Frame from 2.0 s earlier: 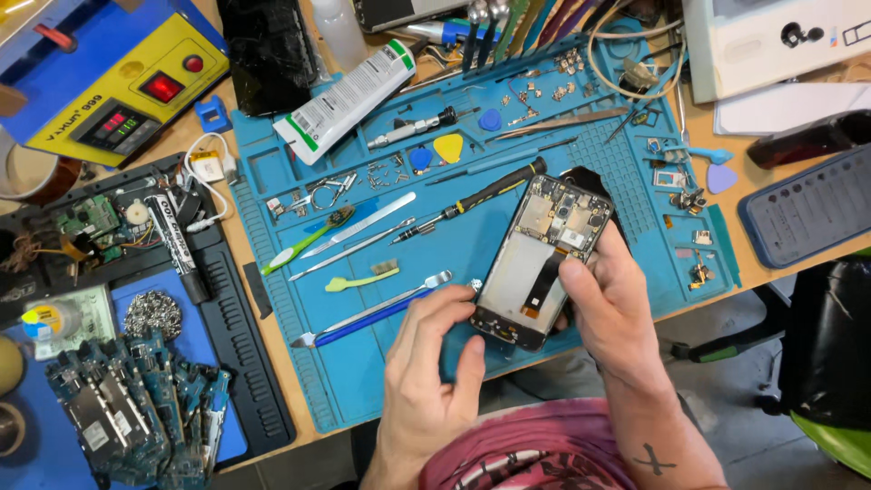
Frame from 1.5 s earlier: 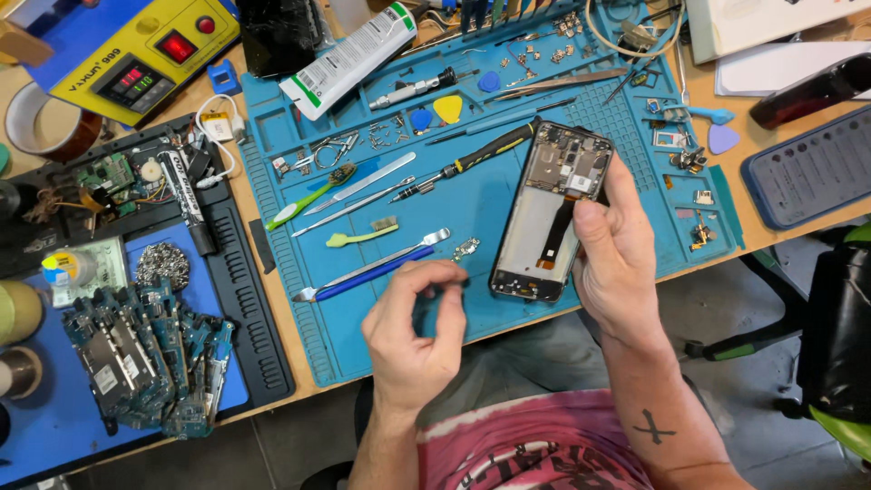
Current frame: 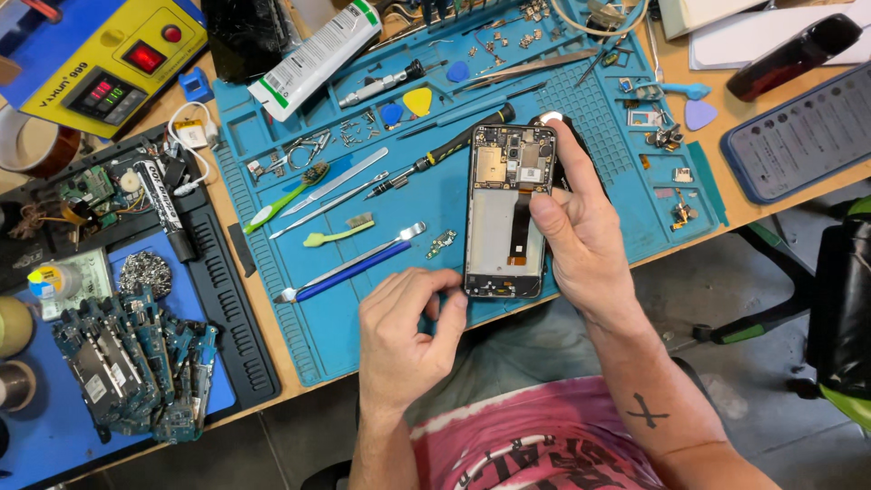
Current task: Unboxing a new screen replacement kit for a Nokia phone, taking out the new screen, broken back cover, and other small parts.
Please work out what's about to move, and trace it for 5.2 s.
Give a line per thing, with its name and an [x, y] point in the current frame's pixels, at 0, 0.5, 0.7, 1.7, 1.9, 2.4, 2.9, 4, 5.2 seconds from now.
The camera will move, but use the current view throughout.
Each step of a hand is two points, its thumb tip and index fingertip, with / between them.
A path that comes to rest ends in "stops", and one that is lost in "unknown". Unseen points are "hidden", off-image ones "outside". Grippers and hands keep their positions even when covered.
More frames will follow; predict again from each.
opened phone frame with exposed board: [508, 211] [503, 208] [498, 213] [472, 212] [470, 211] [470, 211] [472, 211] [477, 214] [497, 187]
small black speaker module: [502, 286] [494, 283] [494, 287] hidden hidden hidden hidden [490, 282] [452, 302]
left hand: [461, 300]/[462, 297] [479, 303]/[468, 274] [507, 309]/[496, 285] [513, 290]/[498, 283] [511, 286]/[489, 296] [513, 286]/[492, 292] [512, 293]/[500, 281] [462, 297]/[460, 275] [438, 302]/[432, 298]
right hand: [540, 204]/[560, 129] [523, 216]/[563, 129] [513, 220]/[558, 131] [497, 224]/[509, 142] [498, 224]/[503, 143] [496, 224]/[502, 145] [497, 223]/[499, 148] [498, 219]/[494, 162] [530, 215]/[551, 130]

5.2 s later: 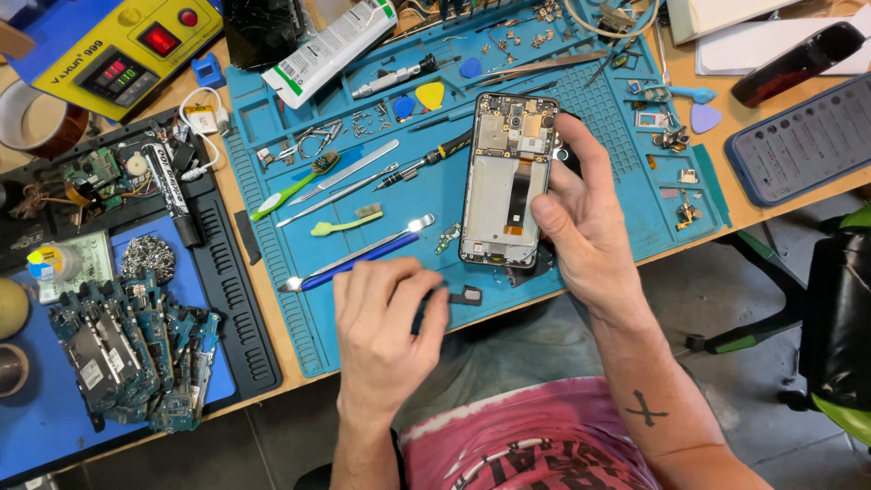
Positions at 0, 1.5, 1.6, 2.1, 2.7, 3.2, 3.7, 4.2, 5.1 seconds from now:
opened phone frame with exposed board: [509, 180] [481, 198] [478, 200] [479, 198] [499, 176] [541, 155] [554, 146] [551, 153] [551, 153]
thin black antenna cable: hidden hidden hidden hidden [448, 274] [429, 274] stops
blue pry tool: [359, 260] [359, 260] [359, 260] [359, 260] [359, 260] [359, 260] [368, 259] [345, 246] [362, 222]
double-ended metal spudger: [357, 253] [357, 253] [357, 253] [357, 253] [357, 253] [357, 253] [357, 253] [372, 239] [366, 208]
small lime-green brush: [347, 223] [347, 223] [347, 223] [347, 223] [347, 223] [347, 223] [347, 223] [347, 223] [351, 206]
left hand: [447, 293]/[442, 289] [495, 274]/[489, 293] [500, 275]/[492, 293] [505, 284]/[495, 299] [434, 312]/[433, 310] [379, 281]/[384, 281] [362, 273]/[353, 262] [337, 270]/[333, 266] [345, 241]/[345, 236]
right hand: [542, 206]/[562, 126] [517, 262]/[512, 151] [517, 261]/[510, 152] [521, 257]/[507, 161] [526, 226]/[537, 136] [552, 210]/[597, 121] [561, 206]/[612, 119] [563, 210]/[603, 126] [561, 216]/[606, 125]

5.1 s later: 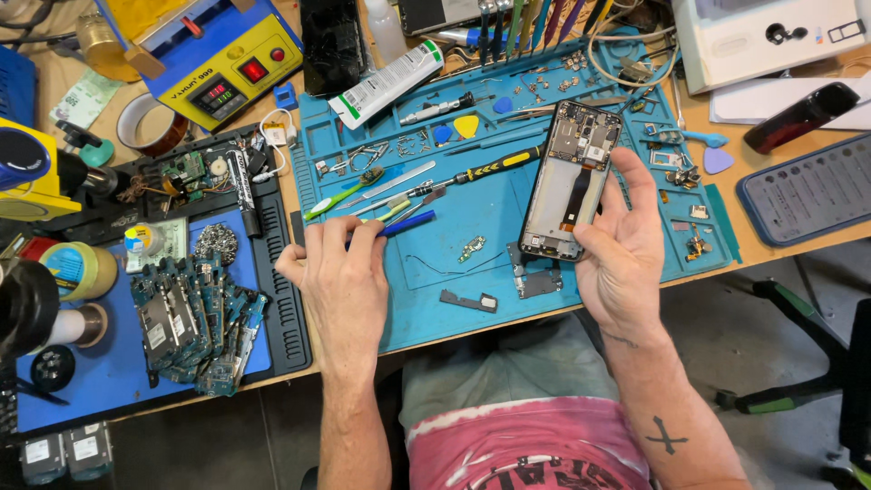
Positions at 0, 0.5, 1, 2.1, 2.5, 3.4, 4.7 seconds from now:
opened phone frame with exposed board: [569, 180] [564, 180] [510, 183] [514, 158] [507, 164] [499, 156] [501, 168]
blue pry tool: [397, 227] [397, 227] [409, 228] [353, 279] stops
double-ended metal spudger: [403, 215] [401, 219] [408, 225] [341, 264] stops
left hand: [382, 241]/[382, 237] [388, 248]/[387, 241] [389, 249]/[390, 253] [430, 229]/[422, 218] [451, 196]/[440, 204] [630, 247]/[629, 245] [755, 255]/[731, 264]
right hand: [575, 236]/[620, 159] [572, 233]/[612, 157] [531, 228]/[546, 146] [538, 203]/[545, 129] [526, 213]/[541, 130] [512, 216]/[528, 137] [511, 222]/[523, 130]

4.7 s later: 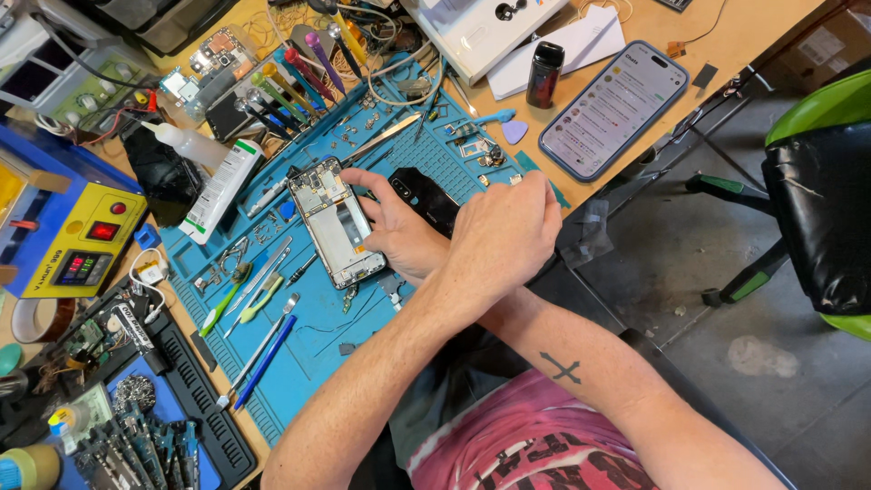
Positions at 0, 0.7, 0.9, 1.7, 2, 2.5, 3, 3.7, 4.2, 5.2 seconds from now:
opened phone frame with exposed board: [336, 222] [338, 222] [338, 222] [340, 222] [339, 221] [325, 214] [356, 211] [378, 226] [315, 288] [311, 339]
left hand: [545, 211]/[540, 223] [537, 197]/[537, 208] [551, 209]/[552, 220] [539, 216]/[535, 235] [503, 200]/[519, 199] [375, 315]/[385, 319] [585, 485]/[609, 484] [549, 467]/[567, 469] [314, 323]/[315, 305] [347, 358]/[303, 326]
right hand: [369, 261]/[341, 182] [370, 258]/[345, 180] [370, 260]/[343, 180] [371, 261]/[343, 180] [371, 253]/[342, 179] [355, 254]/[338, 167] [387, 244]/[384, 157] [405, 258]/[395, 186] [357, 299]/[341, 250] [314, 338]/[313, 340]

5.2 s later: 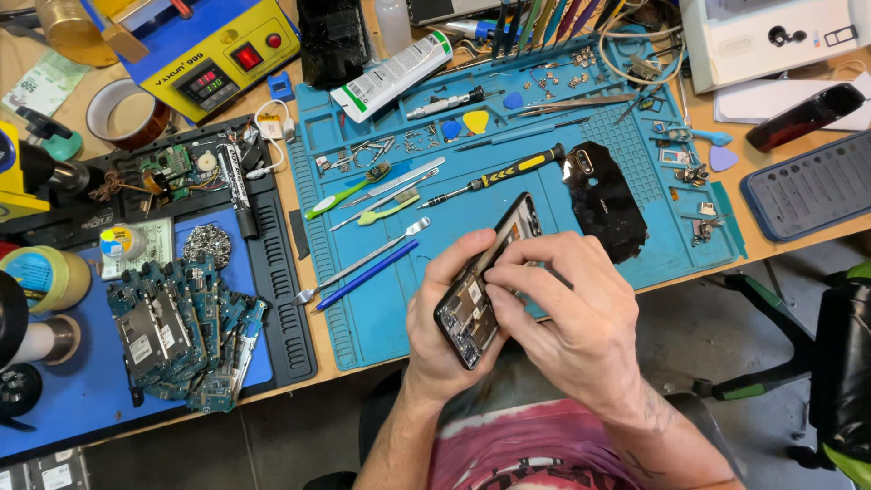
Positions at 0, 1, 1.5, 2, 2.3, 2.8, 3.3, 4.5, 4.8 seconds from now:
opened phone frame with exposed board: [486, 279] [495, 279] [499, 279] [497, 279] [487, 285] [473, 286] [450, 272] [405, 262] [404, 264]
left hand: [515, 315]/[476, 261] [500, 314]/[485, 325] [503, 308]/[484, 334] [507, 307]/[487, 324] [516, 309]/[487, 291] [511, 323]/[472, 257] [467, 330]/[441, 234] [350, 274]/[418, 227] [350, 273]/[426, 231]
right hand: [495, 280]/[498, 282] [497, 300]/[505, 303] [508, 298]/[516, 308] [513, 288]/[510, 294] [532, 279]/[525, 288] [496, 316]/[514, 274] [524, 261]/[510, 265] [499, 307]/[496, 305] [493, 309]/[488, 305]

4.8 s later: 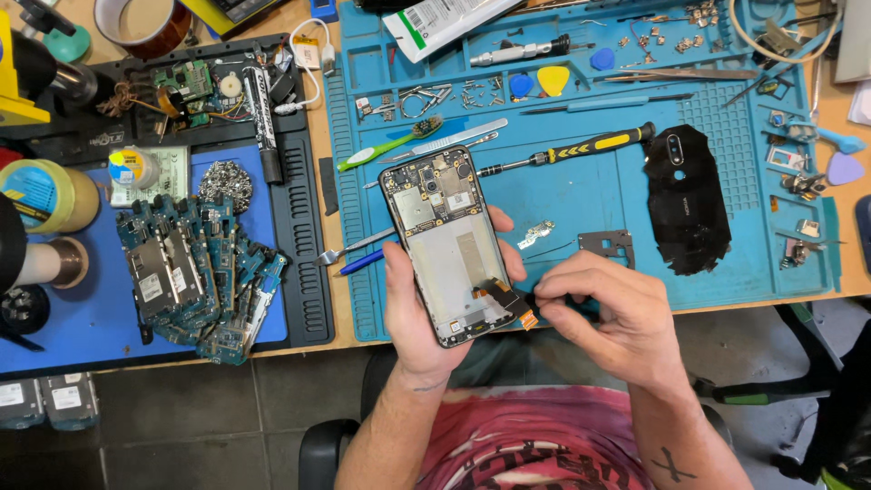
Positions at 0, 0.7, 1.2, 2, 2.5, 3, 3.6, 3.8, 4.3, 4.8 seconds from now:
opened phone frame with exposed board: [449, 246] [459, 250] [460, 250] [473, 269] [474, 272] [471, 271] [470, 272] [470, 271] [443, 266] [416, 266]
left hand: [388, 248]/[480, 212] [399, 251]/[494, 220] [406, 254]/[487, 216] [430, 279]/[496, 231] [427, 284]/[495, 238] [429, 282]/[497, 242] [426, 280]/[495, 238] [425, 280]/[495, 237] [384, 273]/[476, 231] [356, 284]/[437, 227]
right hand: [541, 311]/[535, 305] [538, 310]/[526, 304] [535, 311]/[526, 307] [540, 317]/[525, 313] [537, 318]/[526, 314] [534, 318]/[525, 315] [534, 316]/[526, 314] [533, 318]/[526, 315] [604, 323]/[600, 324] [757, 267]/[730, 265]

